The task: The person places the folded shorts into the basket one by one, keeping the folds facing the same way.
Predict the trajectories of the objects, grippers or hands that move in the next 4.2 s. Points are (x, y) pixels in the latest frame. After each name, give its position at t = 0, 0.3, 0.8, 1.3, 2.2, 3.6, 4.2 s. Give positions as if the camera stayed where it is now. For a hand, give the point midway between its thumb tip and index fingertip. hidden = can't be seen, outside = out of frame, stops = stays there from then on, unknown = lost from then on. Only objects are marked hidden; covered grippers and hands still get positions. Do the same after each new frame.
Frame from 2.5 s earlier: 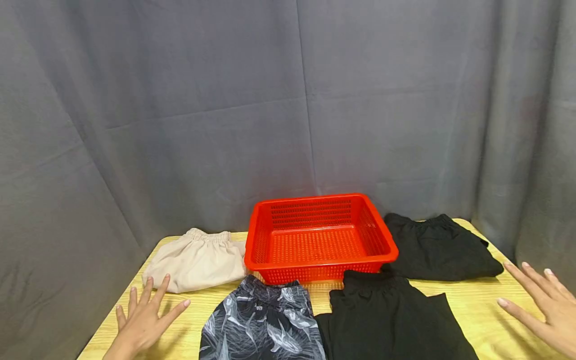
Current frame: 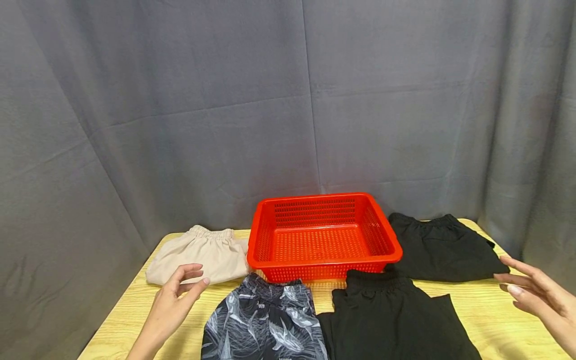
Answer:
left hand: (213, 267) (221, 268) (239, 274) (256, 278) (279, 285) (316, 313) (329, 320)
right hand: (492, 263) (492, 266) (483, 272) (478, 275) (468, 285) (453, 302) (447, 311)

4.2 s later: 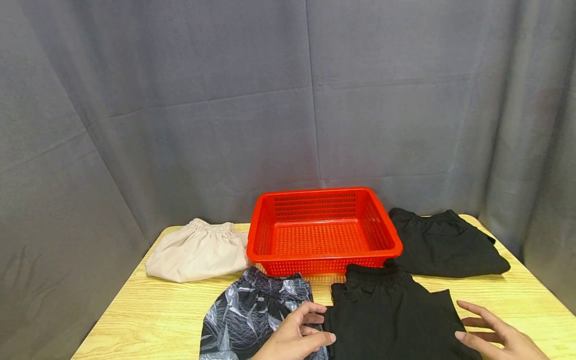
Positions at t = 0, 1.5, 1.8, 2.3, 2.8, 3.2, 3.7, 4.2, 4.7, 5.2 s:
left hand: (328, 314) (346, 314) (349, 311) (353, 310) (356, 311) stops
right hand: (445, 307) (435, 303) (433, 303) (424, 307) (421, 308) (419, 313) (420, 311) (421, 310) (427, 312) (435, 314)

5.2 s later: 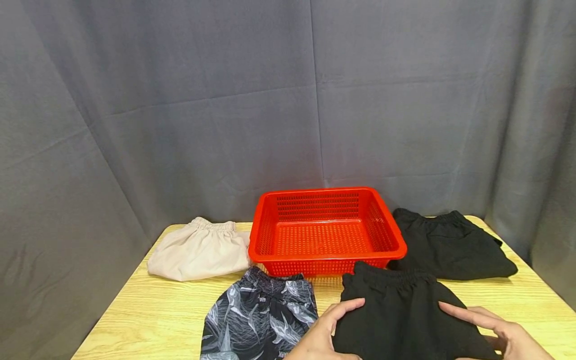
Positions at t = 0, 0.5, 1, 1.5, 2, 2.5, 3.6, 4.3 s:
folded black shorts: (401, 322) (399, 311) (377, 293) (365, 281) (358, 271) (350, 260) (341, 242) (338, 228)
left hand: (361, 317) (356, 308) (336, 288) (322, 273) (318, 262) (312, 250) (305, 231) (305, 217)
right hand: (440, 317) (436, 308) (411, 286) (395, 272) (391, 259) (384, 247) (374, 229) (371, 216)

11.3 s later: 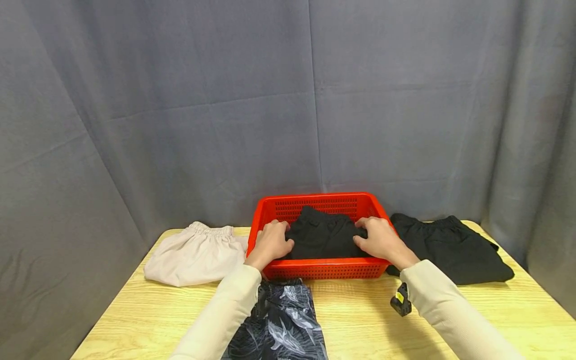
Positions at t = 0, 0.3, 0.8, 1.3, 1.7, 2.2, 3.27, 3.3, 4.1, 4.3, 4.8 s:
left hand: (292, 232) (291, 230) (291, 227) (289, 225) (288, 224) (286, 228) (266, 240) (265, 240) (251, 252) (245, 254) (234, 259)
right hand: (352, 227) (352, 223) (352, 221) (353, 219) (352, 219) (352, 222) (353, 236) (353, 236) (352, 247) (350, 253) (343, 267)

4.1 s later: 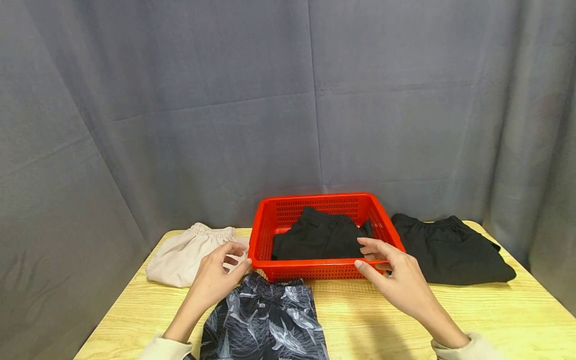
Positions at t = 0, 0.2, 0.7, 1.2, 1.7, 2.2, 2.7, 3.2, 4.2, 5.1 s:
left hand: (252, 252) (246, 254) (235, 260) (231, 269) (228, 284) (231, 293) (238, 295) (242, 292) (245, 289) (249, 289)
right hand: (353, 247) (350, 253) (343, 267) (339, 275) (334, 285) (332, 294) (322, 308) (314, 308) (307, 303) (304, 300)

